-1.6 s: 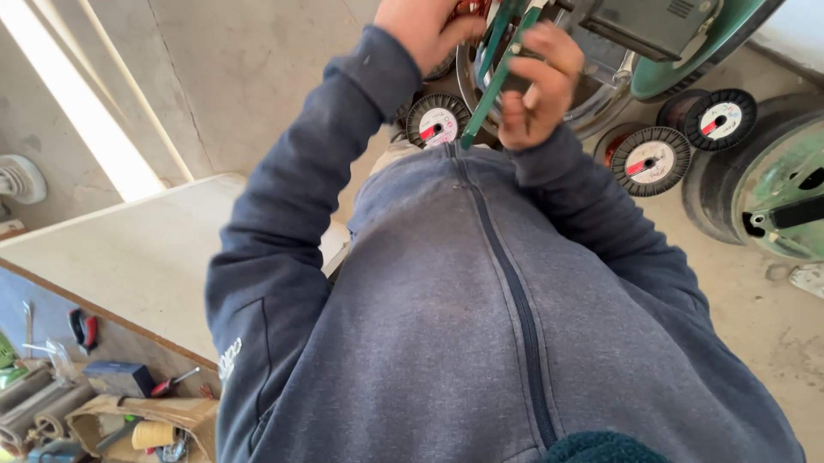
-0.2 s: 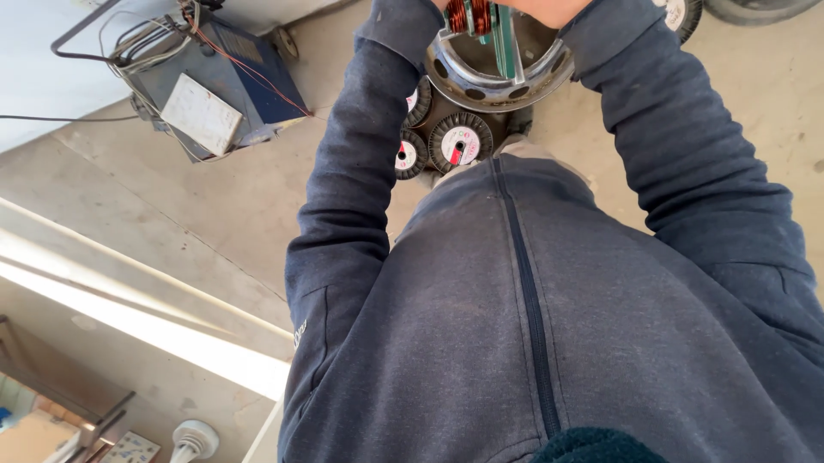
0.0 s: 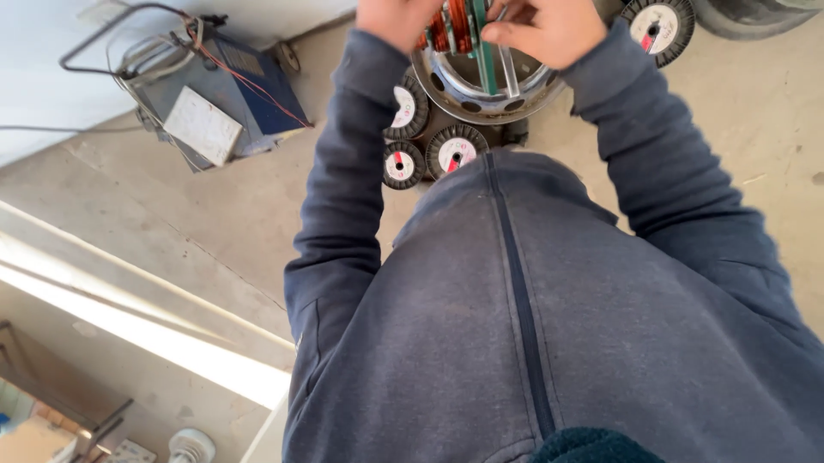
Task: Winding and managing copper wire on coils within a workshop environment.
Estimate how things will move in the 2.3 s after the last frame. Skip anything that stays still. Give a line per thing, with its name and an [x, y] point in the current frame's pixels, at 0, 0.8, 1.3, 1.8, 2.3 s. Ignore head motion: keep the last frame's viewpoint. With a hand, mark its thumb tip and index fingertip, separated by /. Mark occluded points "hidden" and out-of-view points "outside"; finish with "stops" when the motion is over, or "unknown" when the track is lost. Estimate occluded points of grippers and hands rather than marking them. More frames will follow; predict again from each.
green winding form with copper coils: [461, 28] [444, 25] [457, 27] [460, 26] [474, 30]
left hand: outside [425, 12]/[430, 14] [441, 13]/[441, 9] [445, 19]/[448, 17] [399, 38]/[385, 39]
right hand: [496, 32]/[498, 21] [485, 29]/[489, 28] [523, 6]/[510, 37] unknown

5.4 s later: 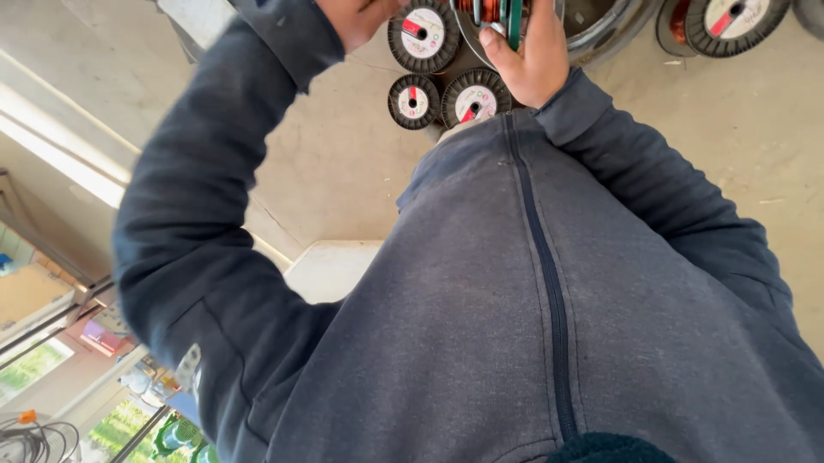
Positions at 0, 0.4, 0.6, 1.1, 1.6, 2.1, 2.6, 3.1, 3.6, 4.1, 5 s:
green winding form with copper coils: [496, 13] [483, 10] outside outside outside outside outside outside outside outside outside
right hand: [485, 35]/outside [475, 42]/outside [469, 39]/outside [451, 20]/outside outside outside outside outside outside outside [467, 13]/outside

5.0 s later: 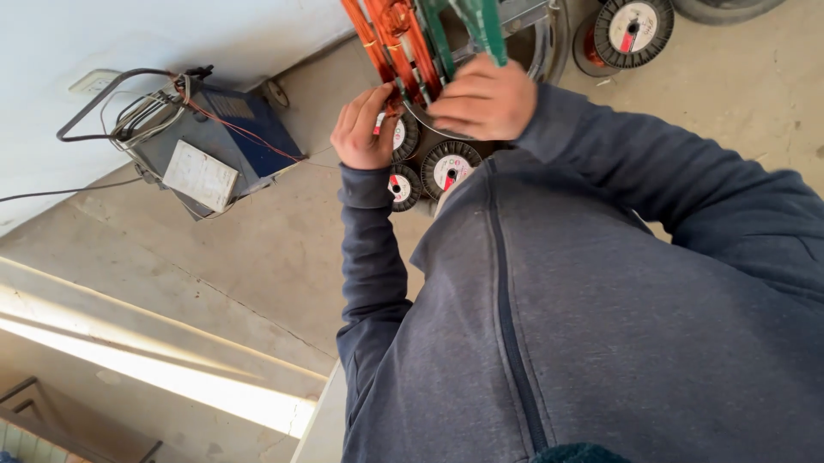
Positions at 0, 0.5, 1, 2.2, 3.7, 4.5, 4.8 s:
green winding form with copper coils: [406, 41] [398, 51] [403, 68] [397, 86] [384, 81] [384, 83] [388, 86]
metal wrench: hidden hidden hidden [477, 60] hidden [463, 78] [450, 58]
green winder handwheel: hidden outside hidden hidden [536, 22] stops
left hand: [390, 111]/[386, 87] [391, 107]/[388, 75] [382, 99]/[364, 75] [448, 113]/[427, 92] [446, 97]/[445, 100] [443, 104]/[446, 109] [446, 103]/[449, 111]
right hand: [441, 122]/[436, 107] outside unknown

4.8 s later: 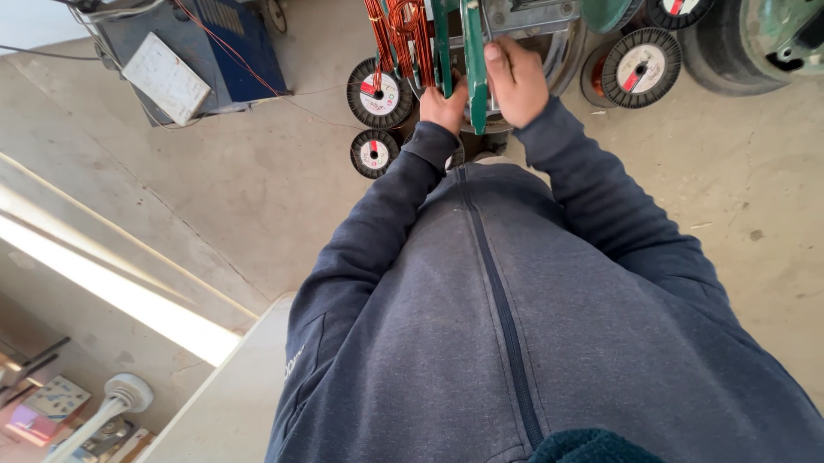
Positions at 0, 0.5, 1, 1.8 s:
green winding form with copper coils: [412, 39] [439, 37] [462, 40] [486, 16]
metal wrench: [489, 28] outside outside hidden
left hand: [465, 78]/[464, 87] [485, 71]/[463, 78] [504, 92]/[479, 59] outside
right hand: [493, 47]/[486, 68] [534, 48]/[524, 62] outside [484, 101]/[479, 64]

